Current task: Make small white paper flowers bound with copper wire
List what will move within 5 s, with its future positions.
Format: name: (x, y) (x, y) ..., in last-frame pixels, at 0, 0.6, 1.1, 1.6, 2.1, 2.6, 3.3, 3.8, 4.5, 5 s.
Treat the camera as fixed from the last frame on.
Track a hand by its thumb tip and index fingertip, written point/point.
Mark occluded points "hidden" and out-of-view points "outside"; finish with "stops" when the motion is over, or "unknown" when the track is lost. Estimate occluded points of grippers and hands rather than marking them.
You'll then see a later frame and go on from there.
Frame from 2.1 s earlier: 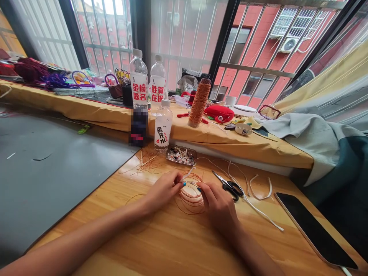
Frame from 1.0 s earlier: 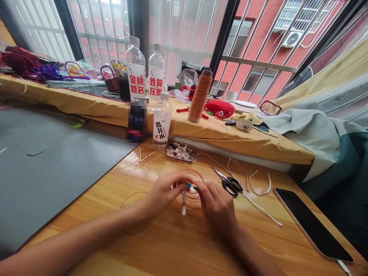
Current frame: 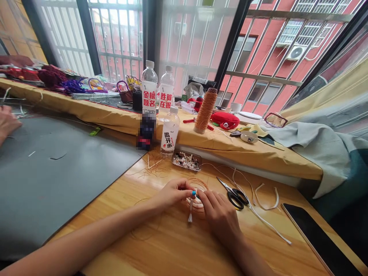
copper wire coil with white paper flower: (194, 202) (193, 198) (194, 200) (202, 197) (200, 196) (200, 194) (200, 198) (202, 199) (201, 198) (200, 197)
orange-handled pliers: hidden hidden hidden (220, 216) (219, 219) (219, 220) (219, 221) (221, 221) (220, 225) (218, 225)
left hand: (198, 193)/(193, 194) (197, 193)/(196, 188) (194, 179)/(190, 180) (205, 184)/(207, 184) (204, 182)/(208, 181) (202, 178)/(205, 182) (210, 188)/(205, 189) (209, 190)/(207, 188) (210, 188)/(204, 187) (205, 184)/(202, 184)
right hand: (202, 199)/(197, 192) (205, 196)/(198, 188) (212, 185)/(211, 185) (209, 192)/(206, 190) (208, 191)/(205, 195) unknown

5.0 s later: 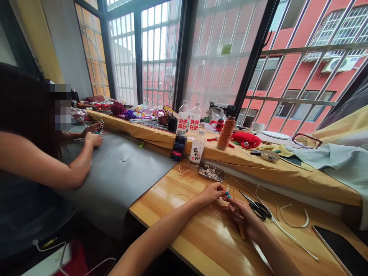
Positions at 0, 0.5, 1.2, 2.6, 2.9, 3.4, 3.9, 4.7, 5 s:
left hand: (228, 193)/(225, 193) (230, 191)/(229, 193) (233, 198)/(229, 195) (234, 197)/(227, 196) (234, 199)/(230, 196) (233, 200)/(233, 198) (231, 196)/(228, 195) (233, 198)/(229, 197) (232, 195)/(229, 193)

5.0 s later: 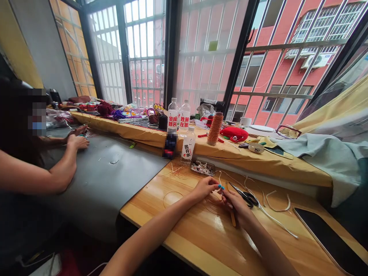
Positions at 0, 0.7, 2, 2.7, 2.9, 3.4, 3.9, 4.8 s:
copper wire coil with white paper flower: (217, 195) (217, 197) (218, 198) (220, 198) (220, 198) (220, 202) stops
orange-handled pliers: (232, 211) (228, 191) (227, 189) (230, 188) (229, 188) (229, 199) (235, 207) (228, 197)
left hand: (221, 187)/(219, 186) (223, 192)/(221, 190) (219, 189)/(218, 190) (222, 191)/(220, 191) (222, 193)/(219, 193) (223, 194)/(221, 196) (224, 193)/(222, 197) (225, 195)/(220, 196)
right hand: (220, 187)/(219, 192) (219, 188)/(221, 190) (222, 188)/(222, 190) (223, 186)/(223, 191) (223, 187)/(224, 194) (223, 189)/(222, 199) (222, 189)/(223, 199) (222, 186)/(223, 190)

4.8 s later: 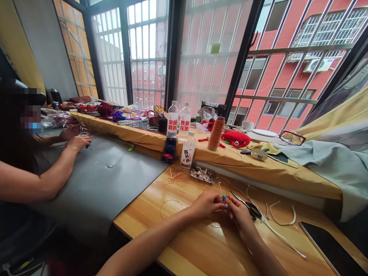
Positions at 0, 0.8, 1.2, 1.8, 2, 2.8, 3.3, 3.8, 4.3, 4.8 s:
copper wire coil with white paper flower: (221, 214) (217, 209) stops
orange-handled pliers: (229, 209) (226, 201) (226, 211) (234, 225) (234, 225) (234, 226) (232, 224) (233, 225) stops
left hand: (226, 206)/(220, 206) (219, 194)/(221, 205) (214, 190)/(213, 187) (220, 191)/(215, 191) (223, 195)/(215, 195) (219, 192)/(216, 191) (213, 192)/(216, 193) (215, 193)/(217, 193) (219, 195)/(221, 193) (217, 190)/(219, 194)
right hand: (223, 197)/(224, 201) (219, 199)/(219, 201) (218, 202)/(217, 203) (222, 200)/(220, 201) (221, 199)/(220, 200) (219, 199)/(219, 203) stops

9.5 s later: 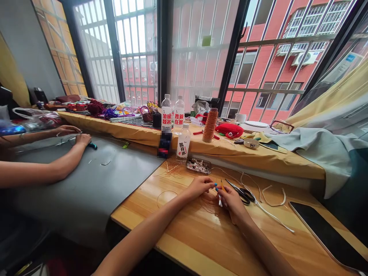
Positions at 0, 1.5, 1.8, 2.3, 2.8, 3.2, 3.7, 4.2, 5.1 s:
right hand: (216, 189)/(216, 188) (214, 187)/(216, 194) (214, 187)/(214, 192) (216, 187)/(217, 192) (217, 188)/(218, 195) (216, 190)/(216, 197) (218, 191)/(218, 195) (218, 189)/(216, 192) (215, 189)/(216, 196)

